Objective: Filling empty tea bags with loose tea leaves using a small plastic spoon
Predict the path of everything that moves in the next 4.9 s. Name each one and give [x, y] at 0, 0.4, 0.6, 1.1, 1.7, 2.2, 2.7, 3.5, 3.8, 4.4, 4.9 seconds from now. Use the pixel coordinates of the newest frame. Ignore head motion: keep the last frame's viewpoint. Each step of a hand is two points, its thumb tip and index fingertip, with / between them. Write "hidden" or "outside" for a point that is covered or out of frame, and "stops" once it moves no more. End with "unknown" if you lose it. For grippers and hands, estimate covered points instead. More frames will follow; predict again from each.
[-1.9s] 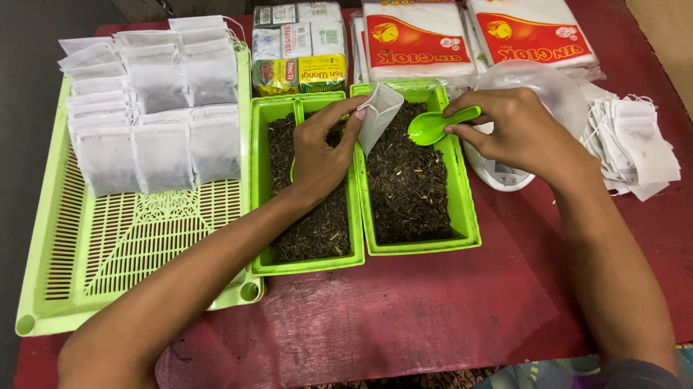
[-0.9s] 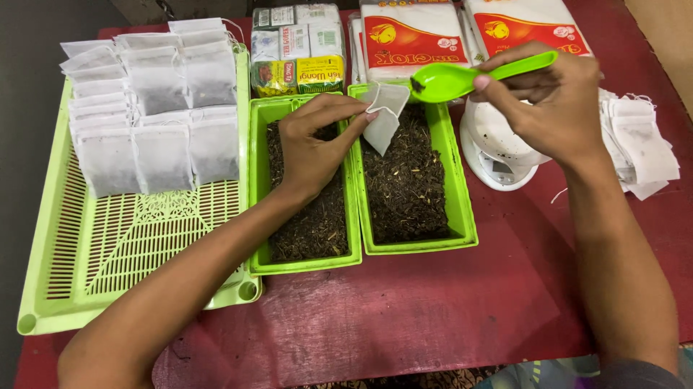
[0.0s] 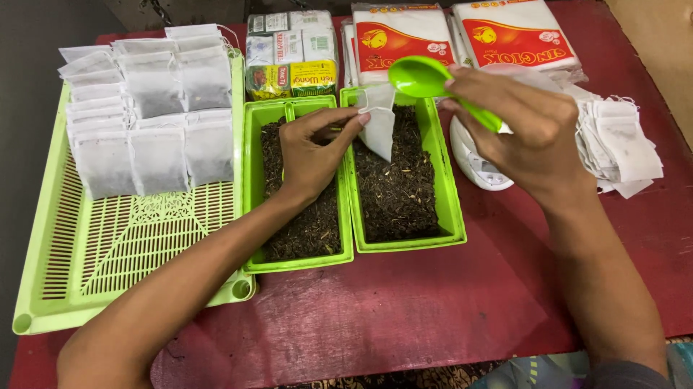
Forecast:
white drawstring tea bag: [377, 122] [374, 112] [373, 126] [375, 127] [376, 131] [381, 137] [383, 134] [369, 124] [370, 126] [377, 135] [376, 126]
green plastic spoon with pronged tip: [444, 90] [447, 152] [440, 156] [435, 148] [447, 123] [460, 89] [445, 93] [414, 120] [419, 122] [456, 77] [438, 83]
left hand: [366, 119]/[363, 110] [358, 118]/[361, 106] [356, 117]/[361, 107] [361, 122]/[364, 110] [363, 125]/[364, 111] [374, 131]/[371, 122] [371, 129]/[366, 116] [354, 114]/[355, 105] [355, 115]/[356, 106] [369, 129]/[364, 118] [359, 123]/[359, 110]
right hand: [445, 104]/[448, 86] [451, 153]/[453, 143] [442, 161]/[444, 150] [439, 152]/[435, 141] [454, 123]/[450, 111] [459, 87]/[467, 77] [441, 100]/[447, 85] [419, 119]/[410, 112] [429, 126]/[423, 111] [455, 77]/[464, 68] [438, 90]/[445, 77]

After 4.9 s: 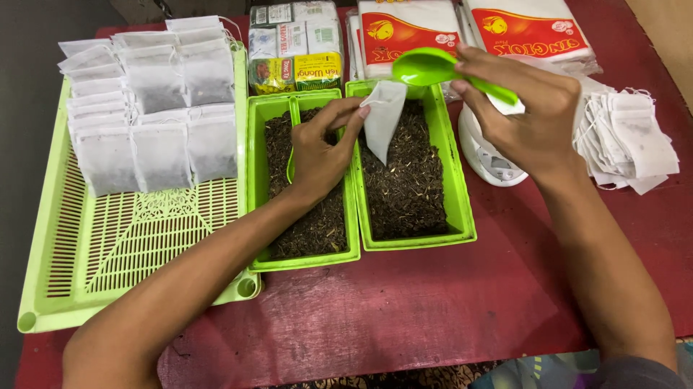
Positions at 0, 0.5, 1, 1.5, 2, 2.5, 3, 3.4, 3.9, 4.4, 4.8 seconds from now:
white drawstring tea bag: [383, 119] [381, 120] [372, 132] [396, 88] [403, 93] [396, 103] [402, 116] [413, 103] [404, 100] [399, 101] [395, 94]
green plastic spoon with pronged tip: [453, 72] [425, 119] [437, 97] stops
left hand: [366, 116]/[365, 102] [365, 110]/[380, 102] [363, 117]/[376, 98] [390, 129]/[386, 108] [391, 130]/[391, 119] [386, 122]/[391, 117] [387, 144]/[383, 108] [393, 147]/[389, 118] [392, 134]/[393, 119] [392, 144]/[392, 114] [388, 124]/[392, 112]
right hand: [450, 81]/[457, 67] [426, 120]/[429, 61] [389, 145]/[393, 140] [412, 114]/[407, 108] [405, 135]/[401, 118] [400, 135]/[395, 123] [395, 147]/[388, 118] [407, 129]/[395, 115] [406, 132]/[399, 120] [406, 128]/[395, 123] [399, 137]/[396, 112]

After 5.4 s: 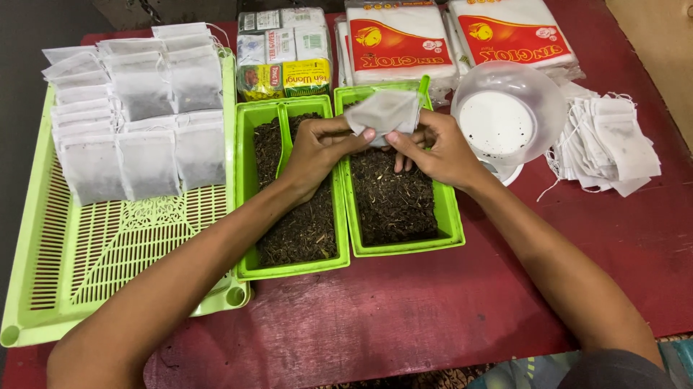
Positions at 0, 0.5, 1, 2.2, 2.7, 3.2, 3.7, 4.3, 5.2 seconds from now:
white drawstring tea bag: [383, 115] [379, 110] [365, 94] [379, 83] [367, 84] [370, 98] [388, 104] [385, 110] [377, 119]
right hand: [394, 139]/[385, 130] [392, 141]/[379, 121] [398, 127]/[399, 106] [386, 121]/[384, 123] [387, 125]/[387, 109] [387, 128]/[382, 106] [390, 124]/[380, 116] [383, 113]/[387, 121] [382, 129]/[374, 119]

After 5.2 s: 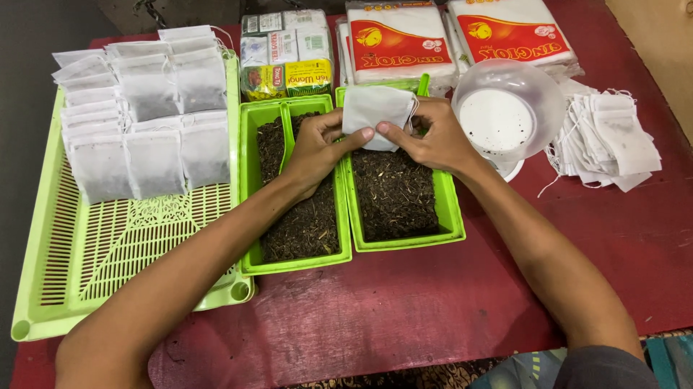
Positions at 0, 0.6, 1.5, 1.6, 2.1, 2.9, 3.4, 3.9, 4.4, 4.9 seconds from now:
white drawstring tea bag: [378, 117] [381, 112] [379, 112] [380, 109] [385, 112] [378, 100] [372, 95] [367, 111] stops
left hand: [375, 135]/[375, 119] [376, 131]/[374, 119] [371, 134]/[373, 122] [368, 132]/[371, 121] [373, 134]/[375, 118] [376, 132]/[375, 119] [371, 123]/[364, 104] [374, 134]/[369, 112] [375, 138]/[377, 124] [372, 130]/[373, 120]
right hand: [383, 126]/[375, 117] [392, 114]/[384, 109] [390, 117]/[382, 108] [392, 129]/[390, 121] [387, 121]/[384, 100] [380, 121]/[383, 119] [393, 111]/[391, 108] [384, 125]/[387, 113] [387, 134]/[386, 129] [384, 129]/[390, 118]

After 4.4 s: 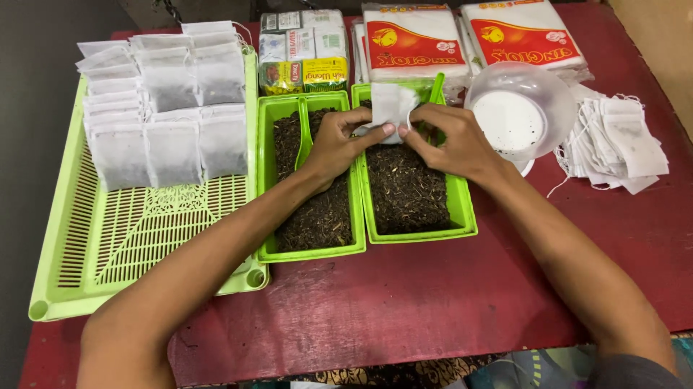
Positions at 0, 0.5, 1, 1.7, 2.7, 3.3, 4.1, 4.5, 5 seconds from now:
white drawstring tea bag: [392, 111] [388, 109] [394, 111] [398, 88] [387, 64] [393, 87] [398, 105] [410, 110] [402, 107]
left hand: [394, 131]/[395, 119] [391, 124]/[391, 114] [393, 123]/[390, 111] [394, 90]/[375, 62] [384, 70]/[379, 56] [399, 89]/[372, 63] [401, 97]/[400, 85] [405, 97]/[398, 90] [398, 92]/[390, 86]
right hand: [405, 128]/[403, 123] [401, 124]/[408, 113] [398, 124]/[395, 110] [386, 94]/[386, 86] [390, 63]/[402, 63] [394, 99]/[406, 94] [409, 101]/[409, 96] [422, 93]/[437, 92] [421, 122]/[429, 87]

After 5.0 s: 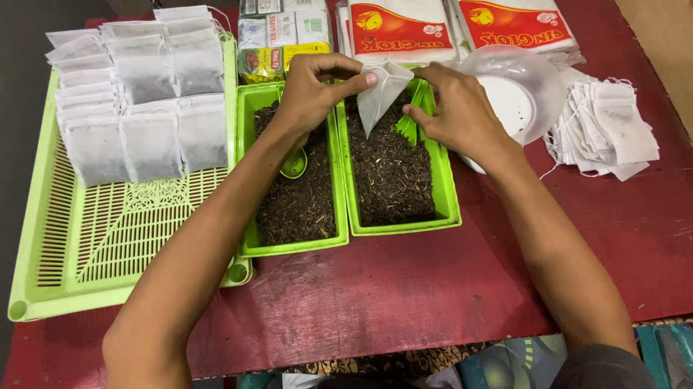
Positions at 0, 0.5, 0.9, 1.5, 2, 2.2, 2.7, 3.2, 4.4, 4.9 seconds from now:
white drawstring tea bag: [381, 95] [368, 75] [366, 74] [368, 78] [368, 79] [369, 78] [376, 86] [389, 98] [359, 69] [362, 73]
green plastic spoon with pronged tip: [415, 111] [415, 111] [410, 108] [420, 101] [423, 101] [426, 98] [460, 57] [454, 38] [419, 104] [425, 175]
left hand: [376, 79]/[368, 73] [348, 64]/[359, 60] [353, 58]/[359, 48] [355, 63]/[359, 51] [356, 65]/[359, 53] [358, 65]/[360, 52] [371, 74]/[366, 63] [380, 83]/[376, 72] [344, 52]/[348, 46] [349, 59]/[353, 52]
right hand: [403, 111]/[411, 73] [405, 96]/[409, 57] [404, 105]/[399, 100] [419, 91]/[421, 88] [428, 83]/[428, 86] [432, 79]/[436, 85] [473, 25]/[478, 29] [476, 23]/[475, 29] [419, 95]/[410, 86] [399, 166]/[431, 172]

